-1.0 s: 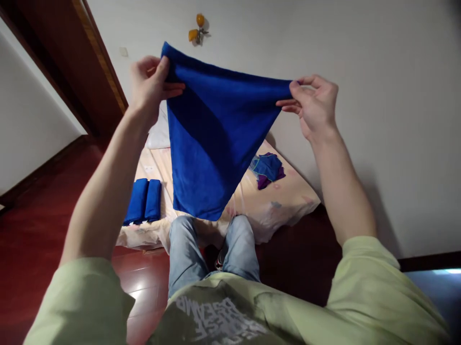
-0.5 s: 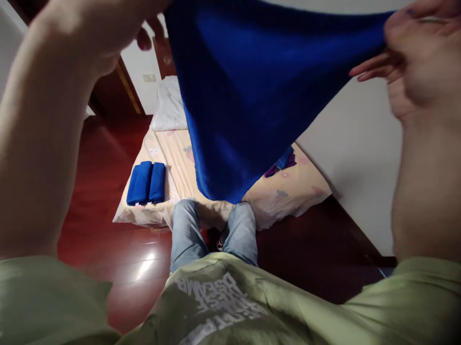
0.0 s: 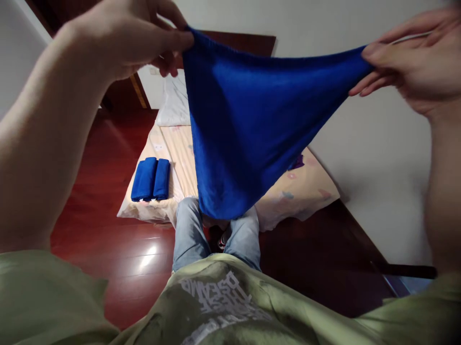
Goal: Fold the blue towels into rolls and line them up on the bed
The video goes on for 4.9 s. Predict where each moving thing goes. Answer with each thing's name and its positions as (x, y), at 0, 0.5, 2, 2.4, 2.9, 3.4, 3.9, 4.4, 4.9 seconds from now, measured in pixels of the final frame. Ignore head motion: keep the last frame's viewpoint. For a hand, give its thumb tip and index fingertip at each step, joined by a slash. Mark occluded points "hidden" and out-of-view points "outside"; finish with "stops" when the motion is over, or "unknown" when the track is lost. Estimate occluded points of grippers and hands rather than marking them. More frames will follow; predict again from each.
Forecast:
blue towel: (243, 115) (219, 129) (215, 171) (217, 170) (234, 190) (239, 196) (241, 191) (246, 164) (230, 173)
left hand: (190, 41)/(186, 45) (197, 48)/(189, 54) (195, 202)/(198, 204) (204, 204)/(206, 207) (255, 238)/(257, 241) (220, 161)/(221, 161) (218, 151)/(216, 151) (184, 133)/(182, 134) (157, 137)/(154, 141)

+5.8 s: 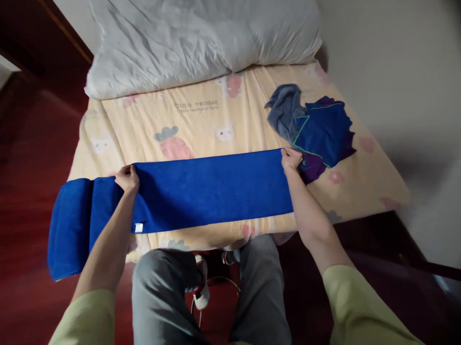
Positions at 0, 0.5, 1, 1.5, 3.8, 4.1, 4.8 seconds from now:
left hand: (132, 168)/(130, 166) (169, 174)/(158, 165) (163, 188)/(155, 177) (157, 227)/(144, 216) (170, 262)/(166, 249) stops
right hand: (283, 150)/(284, 148) (237, 168)/(245, 159) (259, 178)/(267, 167) (291, 213)/(299, 203) unknown

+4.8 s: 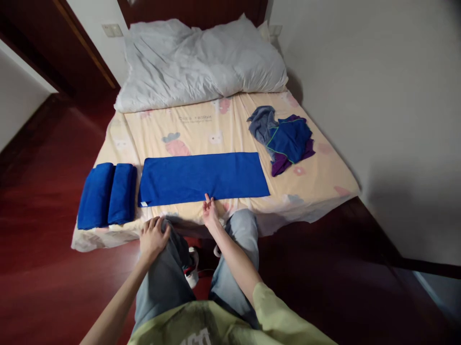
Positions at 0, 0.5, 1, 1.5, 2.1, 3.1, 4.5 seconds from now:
blue towel: (203, 178) (208, 176) (210, 178) (209, 177) (209, 177) (210, 173) (154, 133)
left hand: (167, 225)/(165, 218) (199, 160)/(200, 161) (212, 158)/(210, 160) (212, 157)/(211, 160) (210, 151)/(210, 153) (204, 140)/(203, 138) outside
right hand: (212, 197)/(209, 196) (212, 197)/(210, 197) (213, 198)/(211, 196) (212, 197)/(210, 196) (212, 199)/(211, 197) (217, 193)/(217, 203) outside/(229, 11)

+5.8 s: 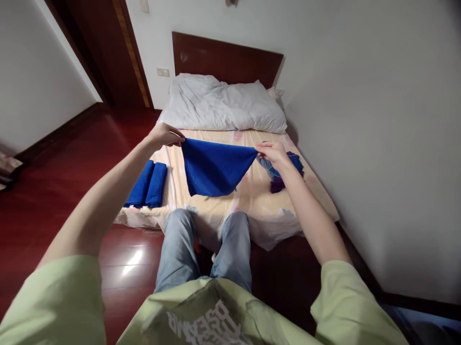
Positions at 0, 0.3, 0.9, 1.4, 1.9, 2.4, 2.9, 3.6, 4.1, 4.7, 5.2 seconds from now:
blue towel: (216, 167) (217, 150) (213, 173) (212, 184) (211, 185) (212, 186) (211, 183) (211, 183) (212, 187) stops
left hand: (188, 141)/(182, 136) (194, 120)/(189, 120) (189, 184)/(189, 183) (187, 203)/(187, 202) (184, 206)/(186, 205) (186, 203)/(184, 198) (203, 197)/(201, 189) (203, 197)/(201, 190) (189, 201)/(188, 199) (185, 202)/(187, 201) (187, 206)/(187, 204)
right hand: (250, 146)/(256, 146) (246, 130)/(251, 132) (233, 186)/(237, 189) (230, 203)/(233, 204) (232, 209)/(232, 209) (232, 206)/(234, 207) (214, 183)/(217, 177) (229, 186)/(232, 183) (230, 204)/(231, 203) (231, 204)/(233, 204) (230, 208)/(234, 207)

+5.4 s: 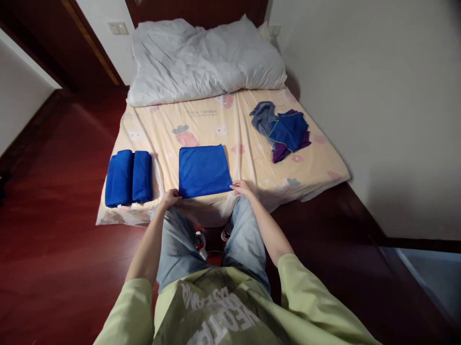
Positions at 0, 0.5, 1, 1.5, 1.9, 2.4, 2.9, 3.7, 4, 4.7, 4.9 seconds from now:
left hand: (181, 198)/(180, 196) (178, 183)/(177, 186) (182, 151)/(178, 148) (184, 152)/(184, 152) (183, 152)/(185, 152) (186, 150)/(184, 151) (184, 151)/(184, 151) (186, 147)/(183, 147) (200, 153)/(198, 149) (199, 181)/(193, 172) (194, 200)/(187, 191)
right hand: (225, 186)/(231, 187) (228, 179)/(230, 180) (222, 150)/(222, 152) (217, 150)/(216, 147) (218, 150)/(217, 146) (219, 149)/(218, 147) (219, 148)/(218, 146) (219, 143)/(219, 142) (208, 150)/(209, 144) (214, 176)/(216, 166) (225, 186)/(226, 176)

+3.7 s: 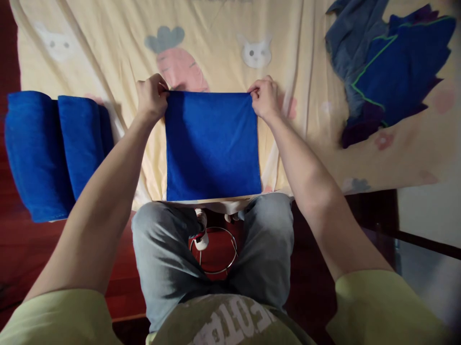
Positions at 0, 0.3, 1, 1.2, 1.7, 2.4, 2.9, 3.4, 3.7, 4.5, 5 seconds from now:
blue towel: (213, 146) (211, 147) (211, 147) (211, 147) (211, 147) (211, 147) (211, 147) (211, 147) (211, 147) (209, 157) (210, 152)
left hand: (175, 91)/(167, 89) (203, 113)/(200, 99) (200, 174)/(189, 152) (193, 206)/(179, 187) unknown
right hand: (244, 87)/(243, 85) (223, 108)/(223, 89) (229, 163)/(233, 142) (244, 181)/(249, 164) (256, 214)/(247, 203) (254, 195)/(247, 185) (251, 192)/(242, 184) (253, 191)/(239, 184) (251, 190)/(237, 182) (255, 197)/(239, 191) (256, 188)/(247, 184)

